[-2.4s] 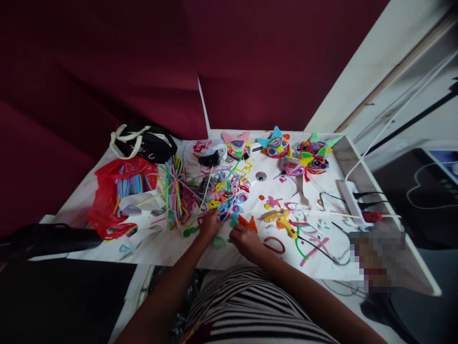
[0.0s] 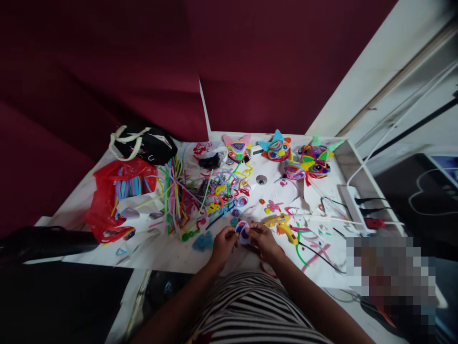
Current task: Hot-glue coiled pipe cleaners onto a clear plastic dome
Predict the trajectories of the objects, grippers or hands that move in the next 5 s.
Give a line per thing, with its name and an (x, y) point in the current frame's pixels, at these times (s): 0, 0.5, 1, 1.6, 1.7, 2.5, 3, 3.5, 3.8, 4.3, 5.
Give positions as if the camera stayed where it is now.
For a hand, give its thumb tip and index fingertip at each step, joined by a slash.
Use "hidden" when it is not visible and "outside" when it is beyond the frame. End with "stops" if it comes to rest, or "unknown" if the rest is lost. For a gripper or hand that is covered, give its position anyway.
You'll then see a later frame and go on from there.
purple, red and white pipe cleaner coil: (243, 231) (252, 234) (254, 233) (259, 233) (260, 234) (260, 238) (260, 240) (261, 238) (266, 228) (259, 202) hidden
light blue and pink pipe cleaner coil: (242, 202) (242, 202) (242, 202) (242, 202) (242, 202) (242, 202) (242, 202) (242, 202) (256, 181) (222, 194) (209, 212)
left hand: (239, 232)/(238, 231) (240, 216)/(237, 209) (238, 213)/(236, 206) (239, 204)/(237, 200) (239, 202)/(237, 199) (245, 199)/(243, 194) (244, 202)/(242, 196) (254, 198)/(251, 193) (253, 199)/(251, 195) (228, 204)/(227, 201) (230, 218)/(230, 214)
right hand: (247, 226)/(245, 224) (256, 228)/(254, 227) (259, 228)/(257, 226) (264, 229)/(261, 228) (265, 230)/(263, 229) (263, 233)/(261, 234) (263, 234)/(261, 233) (265, 233)/(263, 232) (269, 224)/(268, 223) (259, 196)/(260, 194) (244, 203)/(245, 196)

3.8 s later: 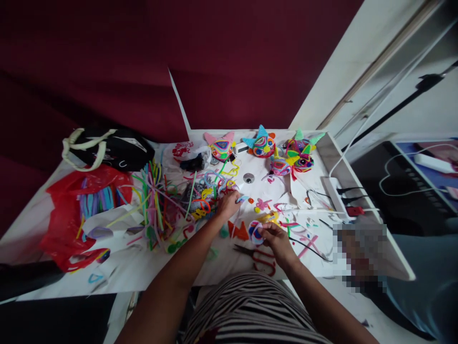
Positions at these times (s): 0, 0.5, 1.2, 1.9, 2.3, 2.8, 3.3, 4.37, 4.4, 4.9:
purple, red and white pipe cleaner coil: (257, 232) (249, 204) hidden hidden hidden (245, 205) stops
light blue and pink pipe cleaner coil: (241, 198) (217, 208) (215, 227) (217, 227) (217, 228) (221, 229) (224, 232) stops
light blue and pink pipe cleaner coil: hidden hidden hidden hidden (230, 204) (235, 221) (234, 230) stops
left hand: (242, 200)/(240, 196) (216, 210)/(215, 206) (220, 223)/(219, 219) (216, 223)/(217, 220) (215, 223)/(216, 220) (218, 221)/(220, 219) (223, 222)/(225, 221) (222, 228)/(224, 225) stops
right hand: (260, 226)/(258, 225) (248, 197)/(249, 195) (233, 205)/(234, 198) (231, 202)/(233, 194) (231, 203)/(233, 198) (237, 214)/(236, 212) (236, 221)/(234, 218) (235, 226)/(233, 222) stops

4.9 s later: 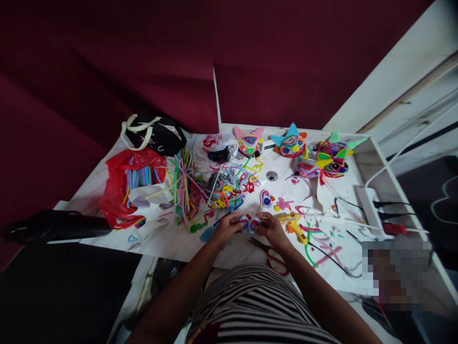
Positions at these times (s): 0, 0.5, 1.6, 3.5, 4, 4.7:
light blue and pink pipe cleaner coil: (244, 222) (244, 224) (228, 232) (199, 238) (202, 239) (209, 238)
light blue and pink pipe cleaner coil: (255, 224) (255, 224) (240, 233) hidden hidden hidden
left hand: (243, 218)/(244, 216) (243, 219)/(243, 217) (234, 227)/(236, 225) (204, 235)/(202, 233) (207, 236)/(205, 234) (213, 230)/(214, 230)
right hand: (255, 220)/(253, 216) (256, 221)/(254, 217) (241, 227)/(240, 224) (226, 235)/(231, 228) (224, 233)/(227, 225) (242, 224)/(242, 220)

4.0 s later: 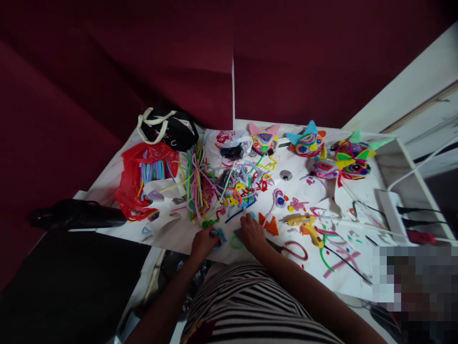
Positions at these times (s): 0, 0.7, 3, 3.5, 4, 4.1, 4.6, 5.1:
light blue and pink pipe cleaner coil: (214, 234) (221, 234) (218, 237) (224, 239) hidden hidden hidden hidden
mint green pipe cleaner ring: (236, 242) (236, 242) hidden hidden (268, 241) (270, 242) (274, 244) (285, 223)
blue pipe cleaner triangle: (221, 235) (231, 230) (233, 235) (269, 223) stops
left hand: (219, 232)/(216, 230) (226, 227)/(226, 227) (226, 234)/(226, 232) (232, 237)/(231, 233) (235, 243)/(234, 234) (237, 238)/(237, 231) (258, 219)/(257, 212) (258, 222)/(256, 216)
right hand: (237, 230)/(240, 222) (256, 222)/(255, 218) unknown

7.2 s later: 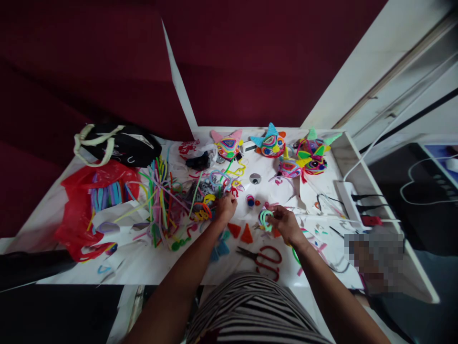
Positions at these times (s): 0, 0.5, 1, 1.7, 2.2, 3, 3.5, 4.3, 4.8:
mint green pipe cleaner ring: (266, 220) (239, 210) stops
blue pipe cleaner triangle: (215, 254) (215, 254) (215, 254) (234, 247) stops
blue pipe cleaner triangle: (223, 248) (223, 248) (223, 248) (243, 248) stops
small teal pipe cleaner coils: (225, 236) (225, 236) (225, 236) (238, 238) stops
white teardrop-shaped piece: (226, 223) (197, 265) (198, 263) (223, 243) hidden hidden hidden hidden hidden
pink bent pipe cleaner piece: (269, 207) (269, 207) (269, 207) (269, 207) (269, 207) (269, 207) (271, 205) (273, 203) (266, 196)
red-handled scissors: (260, 258) (260, 258) (260, 258) (275, 262) (281, 263) stops
right hand: (265, 213)/(264, 209) (238, 207)/(240, 203) (256, 260)/(256, 253) (274, 270)/(272, 262) (277, 268)/(276, 261) (277, 267)/(276, 259) (283, 269)/(283, 261) (283, 269)/(284, 263) (284, 237)/(282, 231)

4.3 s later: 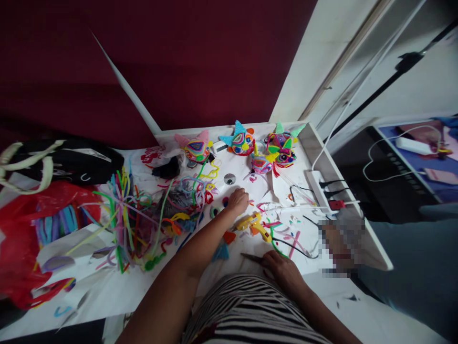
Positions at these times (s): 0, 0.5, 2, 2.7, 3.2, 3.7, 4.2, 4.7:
pink bent pipe cleaner piece: (250, 203) (241, 198) (230, 238) (228, 243) (223, 245) (220, 242) (218, 247) (217, 248)
left hand: (252, 199)/(251, 194) (244, 196)/(244, 193) (234, 239)/(236, 239) (229, 240)/(233, 241) (224, 244)/(226, 244) (217, 240)/(222, 240) (216, 247)/(221, 249) (214, 253)/(217, 252)
right hand: (263, 269)/(264, 263) (257, 239)/(257, 233) (228, 230)/(228, 225) (227, 236)/(227, 231) (223, 239)/(222, 234) (223, 233)/(222, 230) (218, 241)/(217, 238) (213, 246)/(214, 242)

